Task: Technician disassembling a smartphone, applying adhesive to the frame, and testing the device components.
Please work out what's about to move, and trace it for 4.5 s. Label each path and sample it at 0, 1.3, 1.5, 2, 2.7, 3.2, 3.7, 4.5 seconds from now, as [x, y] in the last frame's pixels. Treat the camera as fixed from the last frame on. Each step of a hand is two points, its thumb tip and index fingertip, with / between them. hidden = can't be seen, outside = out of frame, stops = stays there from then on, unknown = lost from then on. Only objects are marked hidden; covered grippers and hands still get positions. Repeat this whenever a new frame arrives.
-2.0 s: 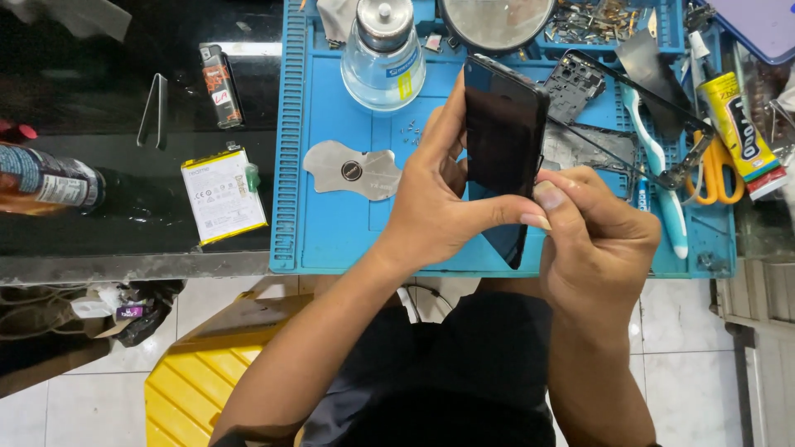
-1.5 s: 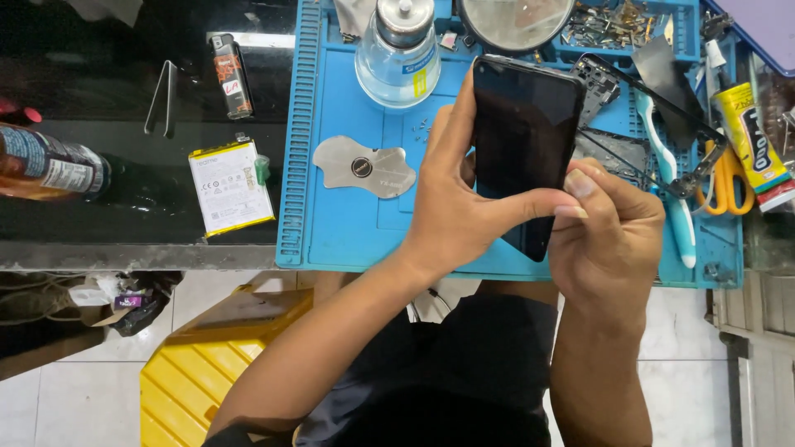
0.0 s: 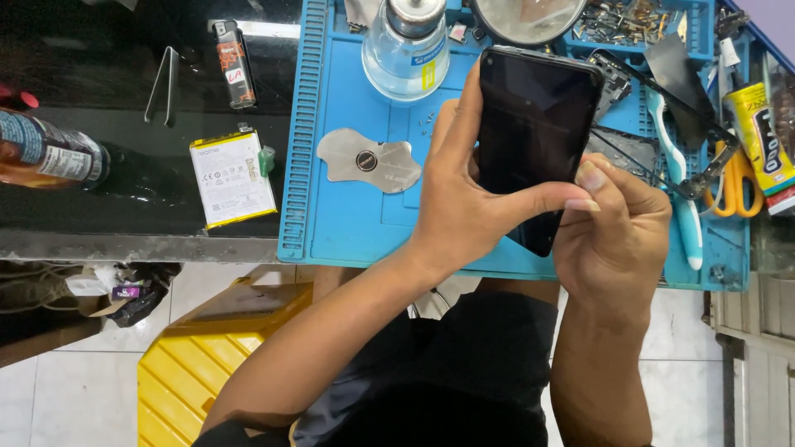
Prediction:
black smartphone with back cover removed: [534, 147] [534, 148] [534, 148] [535, 148] [534, 147] [529, 143] [547, 128] [541, 128]
left hand: [578, 197]/[478, 58] [575, 199]/[477, 62] [575, 199]/[479, 60] [576, 198]/[478, 60] [574, 198]/[478, 60] [571, 191]/[474, 59] [461, 129]/[503, 54] [461, 133]/[492, 55]
right hand: [585, 165]/[589, 224] [584, 167]/[595, 228] [585, 167]/[592, 226] [584, 166]/[588, 227] [585, 167]/[591, 227] [582, 162]/[580, 213] [554, 144]/[575, 117] [532, 159]/[568, 114]

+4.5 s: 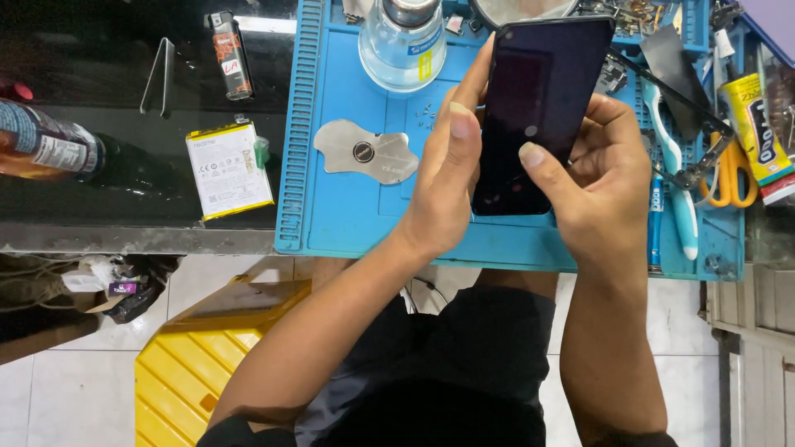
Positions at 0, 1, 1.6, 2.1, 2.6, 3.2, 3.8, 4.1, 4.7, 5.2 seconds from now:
black smartphone with back cover removed: [539, 115] [537, 118] [533, 118] [545, 108] [574, 65] [544, 71] [550, 81] [510, 88] [541, 115] [538, 113]
left hand: [459, 118]/[490, 43] [440, 108]/[497, 45] [431, 103]/[491, 46] [436, 73]/[503, 27] outside/[560, 20] outside outside/[554, 3] outside/[562, 37] [557, 142]/[579, 109] [555, 140]/[571, 108]
right hand: [530, 147]/[566, 102] [561, 140]/[564, 102] [583, 129]/[566, 101] [610, 127]/[575, 75] [684, 53]/[591, 23] [660, 63]/[564, 44] [662, 81]/[582, 39] [618, 109]/[619, 51] [596, 105]/[621, 99] [590, 121]/[593, 88]

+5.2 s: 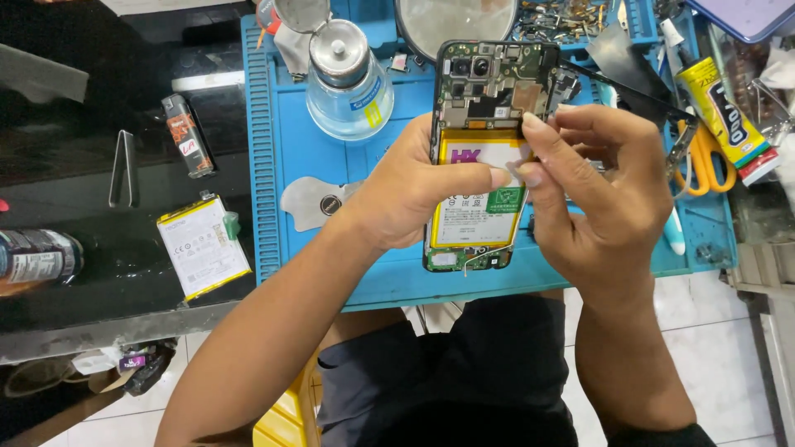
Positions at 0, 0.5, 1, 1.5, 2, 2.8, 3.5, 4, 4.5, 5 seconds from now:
left hand: [506, 179]/[517, 143] [505, 174]/[512, 143] [504, 179]/[510, 149] [507, 179]/[523, 142] [508, 174]/[523, 142] [512, 176]/[530, 140] [513, 180]/[532, 156] [505, 176]/[527, 146] [507, 181]/[528, 162] [513, 176]/[530, 152]
right hand: [537, 154]/[533, 123] [530, 179]/[531, 119] [541, 183]/[535, 132] [539, 139]/[555, 132] [534, 134]/[542, 127] [524, 143]/[545, 129] [520, 151]/[546, 134] [515, 139]/[540, 123] [519, 152]/[542, 138] [521, 142]/[578, 106]

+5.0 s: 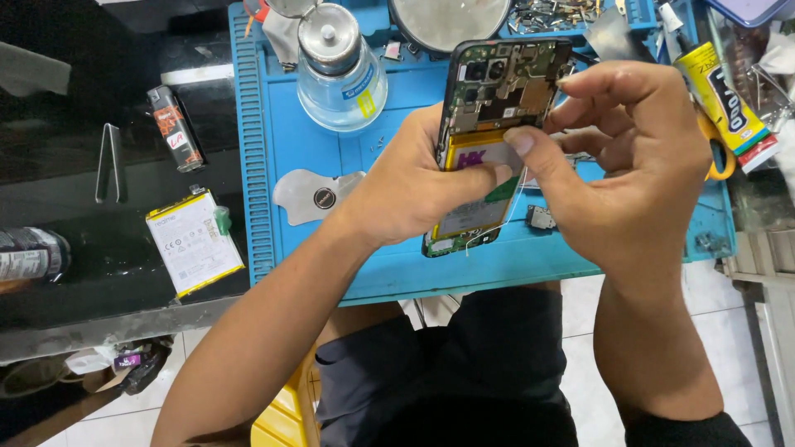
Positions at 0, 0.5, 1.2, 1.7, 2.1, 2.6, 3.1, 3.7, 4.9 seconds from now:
black smartphone with back cover removed: [489, 147] [487, 144] [495, 152] [496, 158] [501, 161] [507, 164] [510, 167] [513, 167] [521, 175]
left hand: [509, 165]/[527, 139] [507, 169]/[537, 127] [503, 181]/[538, 127] [510, 190]/[534, 153] [514, 192]/[542, 159] [516, 194]/[543, 185] [517, 198]/[545, 189] [522, 197]/[555, 191] [522, 211]/[537, 202]
right hand: [518, 129]/[576, 90] [556, 129]/[593, 82] [562, 149]/[601, 106] [555, 156]/[631, 104] [578, 170]/[658, 100] [574, 164]/[694, 74] [573, 172]/[681, 91] [568, 183]/[697, 106] [576, 180]/[724, 72]

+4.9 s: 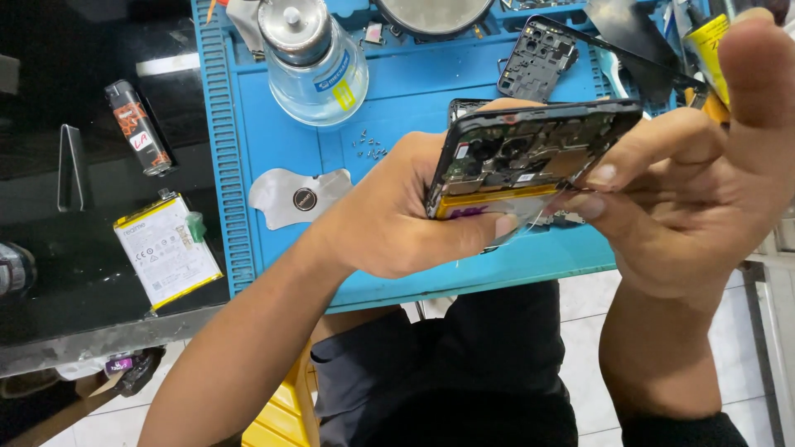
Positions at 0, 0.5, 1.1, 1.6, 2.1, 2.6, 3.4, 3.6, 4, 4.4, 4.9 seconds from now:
black smartphone with back cover removed: [512, 176] [502, 176] [498, 165] [493, 161] [428, 123] [446, 149] [445, 160] [438, 161] [434, 159] stops
left hand: [512, 220]/[529, 209] [505, 214]/[511, 213] [507, 203]/[544, 173] [505, 198]/[536, 166] [455, 138]/[491, 46] [463, 148]/[492, 106] [460, 167]/[461, 129] [462, 169]/[458, 150] [454, 161]/[459, 122] [451, 170]/[448, 136] [454, 159]/[457, 130]
right hand: [573, 176]/[745, 56] [563, 167]/[723, 35] [565, 186]/[647, 96] [551, 156]/[589, 149] [602, 172]/[616, 171] [502, 270]/[497, 256] [466, 233]/[461, 263] [460, 229]/[458, 262] [466, 257]/[457, 263] [468, 226]/[455, 251] [456, 233]/[457, 241]

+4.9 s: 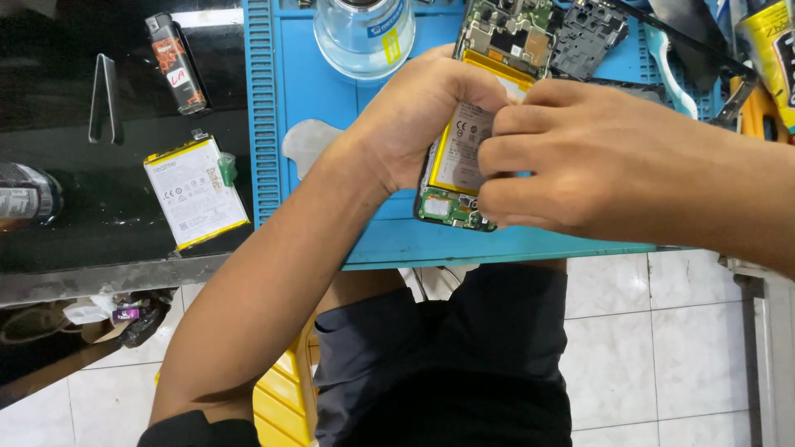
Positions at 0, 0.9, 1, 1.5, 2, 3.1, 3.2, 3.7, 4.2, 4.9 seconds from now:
black smartphone with back cover removed: [487, 109] [498, 65] [522, 46] [519, 65] [526, 69] [523, 69] [524, 69] [522, 66] [552, 202] [620, 102]
left hand: [512, 114]/[517, 85] [522, 19]/[509, 4] [525, 27]/outside [553, 85]/outside [557, 90]/outside [552, 99]/outside [551, 98]/outside [550, 95]/outside [594, 188]/[585, 161] [630, 45]/[715, 49]
right hand: [498, 195]/[500, 202] [504, 154]/[506, 96] [519, 141]/[534, 87] [582, 192]/[576, 161] [566, 189]/[564, 173] [575, 179]/[573, 176] [578, 179]/[573, 176] [576, 176]/[571, 173] [714, 170]/[580, 108] [672, 228]/[583, 59]

